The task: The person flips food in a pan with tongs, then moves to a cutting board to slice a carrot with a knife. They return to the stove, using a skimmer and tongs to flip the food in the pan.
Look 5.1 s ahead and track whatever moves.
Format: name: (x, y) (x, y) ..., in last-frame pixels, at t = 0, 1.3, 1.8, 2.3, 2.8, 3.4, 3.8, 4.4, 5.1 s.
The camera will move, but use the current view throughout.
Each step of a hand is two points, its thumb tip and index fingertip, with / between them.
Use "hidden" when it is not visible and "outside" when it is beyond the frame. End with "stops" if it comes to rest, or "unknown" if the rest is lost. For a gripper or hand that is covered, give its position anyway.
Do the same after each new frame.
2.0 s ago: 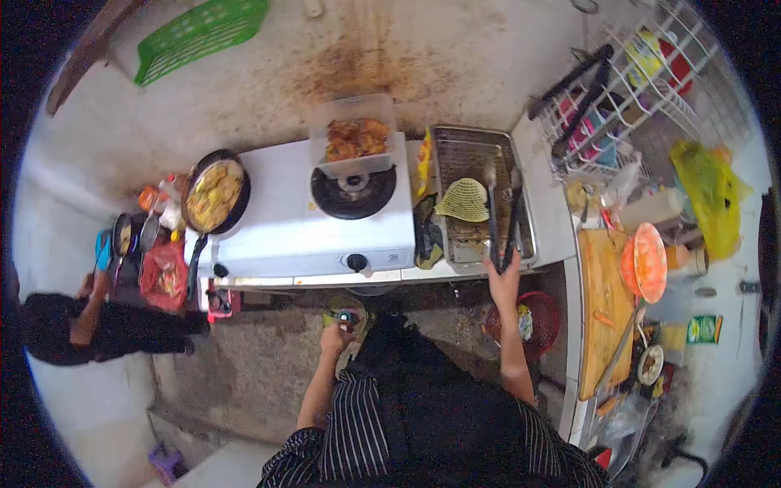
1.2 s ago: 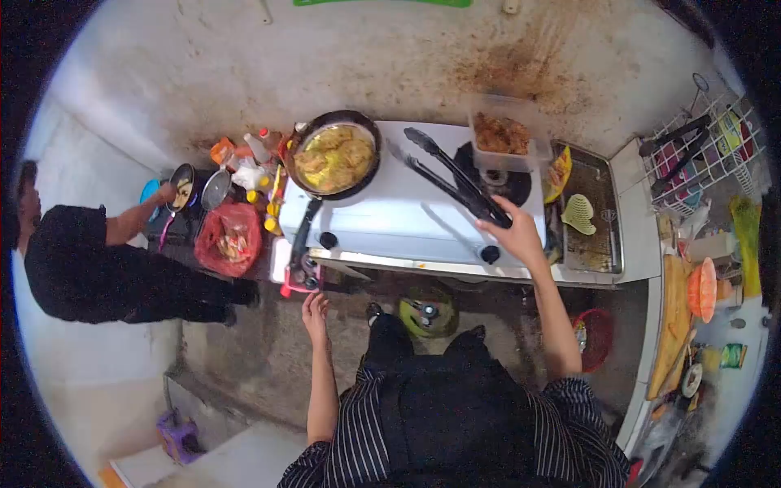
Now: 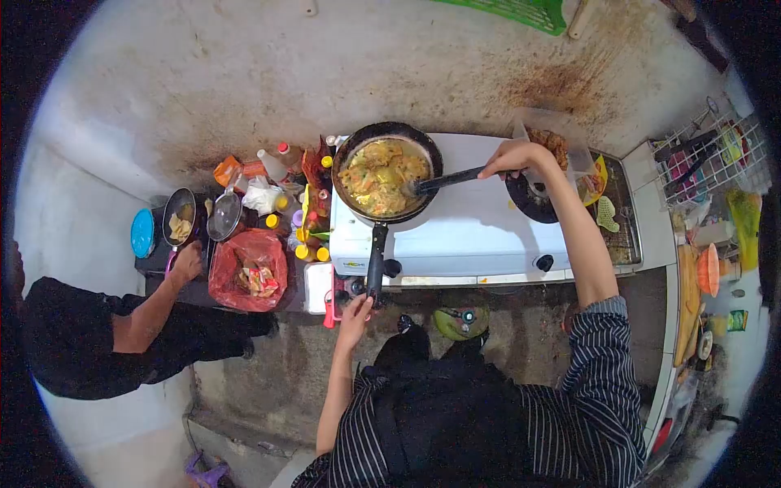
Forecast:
black kitchen tongs: (454, 178) (462, 204) (454, 187) (424, 167) (414, 168) (401, 182) (392, 196) (391, 198) (426, 160)
right hand: (483, 178)/(497, 178) (505, 218)/(496, 190) (489, 195)/(481, 176) (451, 174)/(476, 176) (439, 174)/(455, 173) (437, 201)/(441, 177) (431, 216)/(439, 197) (429, 197)/(430, 200) (442, 172)/(465, 164)

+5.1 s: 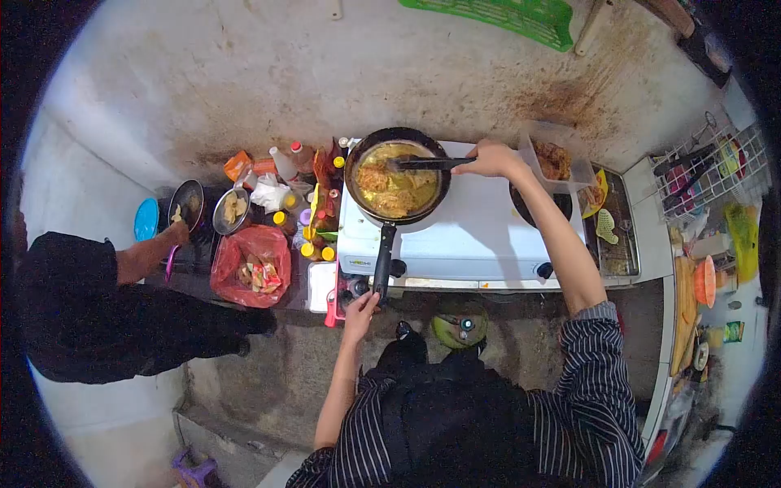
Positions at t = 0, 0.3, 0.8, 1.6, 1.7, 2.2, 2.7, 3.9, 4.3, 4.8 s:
black kitchen tongs: (437, 163) (439, 172) (434, 168) (437, 160) (430, 165) (437, 160) (464, 159) (466, 191) (466, 200) (467, 181)
right hand: (452, 175)/(473, 169) (450, 170)/(475, 182) (445, 174)/(467, 187) (468, 174)/(472, 162) (466, 173)/(464, 163) (462, 178)/(470, 159) (484, 164)/(505, 161) (504, 211)/(497, 181) (504, 204)/(497, 194) (490, 197)/(501, 181)

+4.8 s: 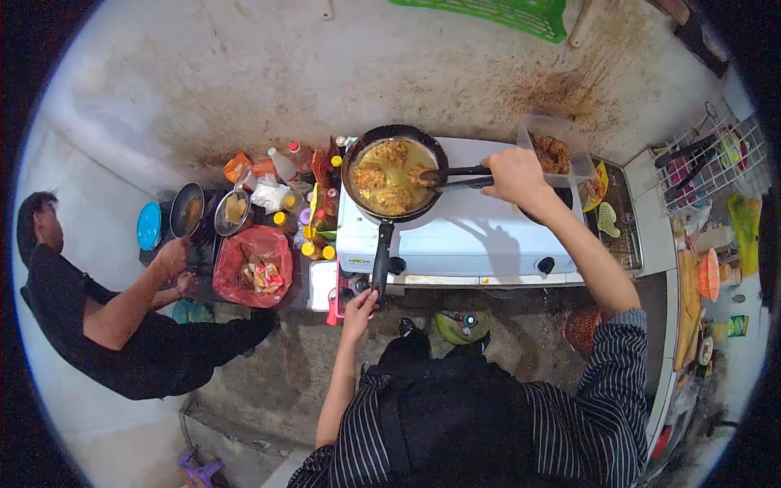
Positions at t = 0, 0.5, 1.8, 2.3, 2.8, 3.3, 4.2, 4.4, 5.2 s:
black kitchen tongs: (465, 177) (462, 158) (499, 185) (488, 182) (487, 190) (489, 187) (489, 187) hidden hidden
peeled carrot: hidden hidden hidden hidden hidden (701, 323) (700, 318) (703, 320) (719, 330)
left hand: (375, 293)/(376, 290) (375, 293)/(377, 291) (375, 292)/(375, 289) (371, 293)/(373, 290) (376, 341)/(374, 345) (471, 332)/(469, 322) (687, 316)/(693, 309) (690, 317)/(693, 315) (714, 326)/(717, 325)
right hand: (486, 193)/(497, 176) (484, 176)/(497, 160) (498, 215)/(523, 210) (482, 213)/(511, 203) (506, 233)/(520, 221) (624, 403)/(627, 399) (690, 351)/(697, 349) (687, 351)/(692, 349) (690, 355)/(686, 362)

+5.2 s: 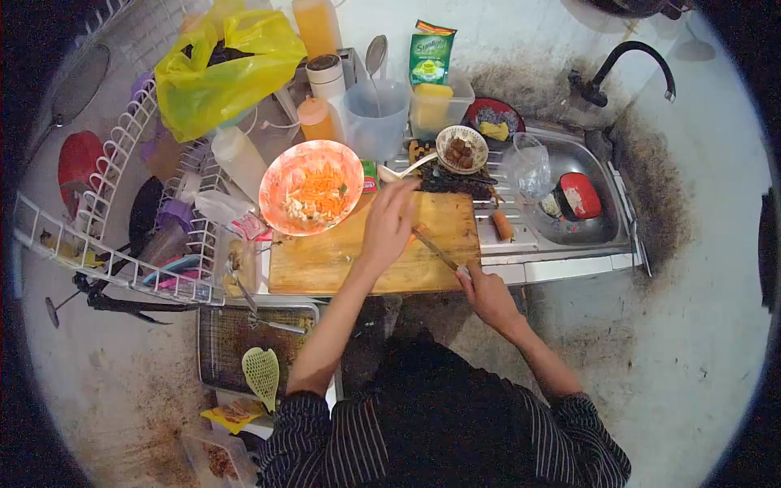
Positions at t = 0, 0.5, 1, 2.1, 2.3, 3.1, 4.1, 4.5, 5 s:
long kitchen knife: (439, 255) (434, 262) (469, 236) (459, 252) (448, 255) (443, 253) (492, 228) (476, 225) (476, 226)
peeled carrot: (414, 232) (414, 232) (414, 232) (414, 232) (414, 232) hidden (449, 194) (445, 200) (445, 204)
left hand: (413, 205)/(412, 185) (442, 204)/(438, 174) (403, 230)/(406, 213) (412, 197)/(408, 184) (452, 188)/(453, 170) (457, 183)/(460, 162) (445, 204)/(444, 190) (441, 210)/(438, 195) (439, 212)/(439, 197)
right hand: (459, 276)/(470, 275) (450, 281)/(460, 277) (491, 275)/(490, 284) (480, 289)/(485, 290) (462, 285)/(469, 281) (459, 288)/(468, 286) (507, 272)/(508, 272) (499, 268)/(502, 269) (497, 271)/(497, 264)

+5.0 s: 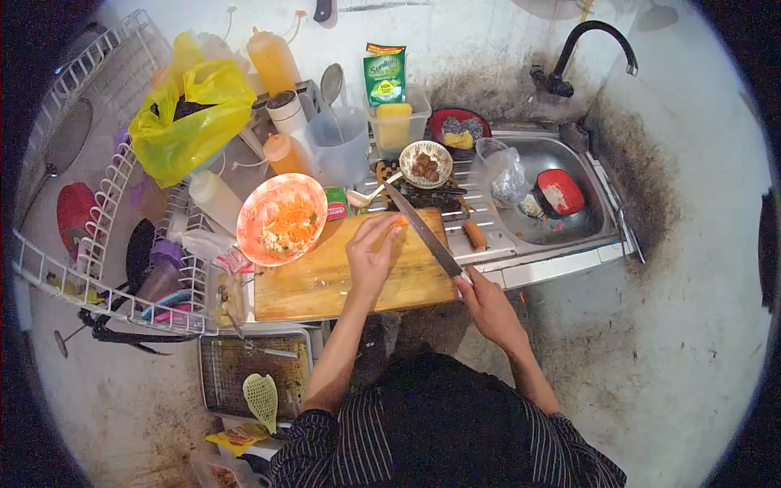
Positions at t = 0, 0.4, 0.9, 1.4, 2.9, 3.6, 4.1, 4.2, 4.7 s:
long kitchen knife: (431, 240) (428, 246) (425, 256) (428, 255) (423, 254) (422, 259) (422, 264) stops
peeled carrot: (399, 222) (395, 225) (385, 229) (396, 244) stops
left hand: (396, 231)/(394, 217) (391, 232)/(388, 218) (385, 234)/(382, 223) (399, 244)/(395, 233) (405, 204)/(400, 185) (400, 204)/(398, 188) (397, 254)/(390, 246) (395, 254)/(390, 246) (387, 258)/(382, 251)
right hand: (458, 282)/(462, 274) (453, 286)/(457, 276) (453, 293)/(453, 283) (455, 294)/(454, 285) (445, 271)/(455, 263) (443, 278)/(451, 267) (441, 284)/(451, 271) (444, 288)/(453, 275) (449, 296)/(459, 287)

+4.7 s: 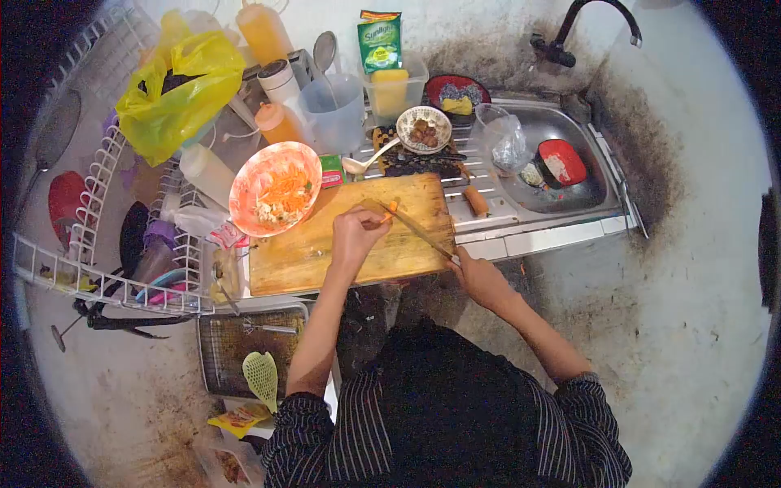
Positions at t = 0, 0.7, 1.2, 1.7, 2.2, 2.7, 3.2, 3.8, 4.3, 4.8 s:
peeled carrot: (390, 211) (378, 231) (384, 225) stops
left hand: (385, 224)/(380, 218) (371, 235)/(371, 225) (361, 193)/(366, 183) (404, 177)/(412, 162) (404, 177)/(408, 160) (403, 181)/(407, 165) (399, 179)/(402, 160) (394, 180)/(396, 162) (394, 183)/(397, 163) (392, 187)/(393, 159)
right hand: (450, 263)/(460, 255) (458, 269)/(471, 264) (457, 266)/(465, 264) (439, 262)/(448, 259) (436, 259)/(448, 253) (436, 258)/(446, 254) (434, 258)/(445, 251) (434, 253)/(443, 244) (435, 251)/(444, 245) (433, 266)/(444, 257)

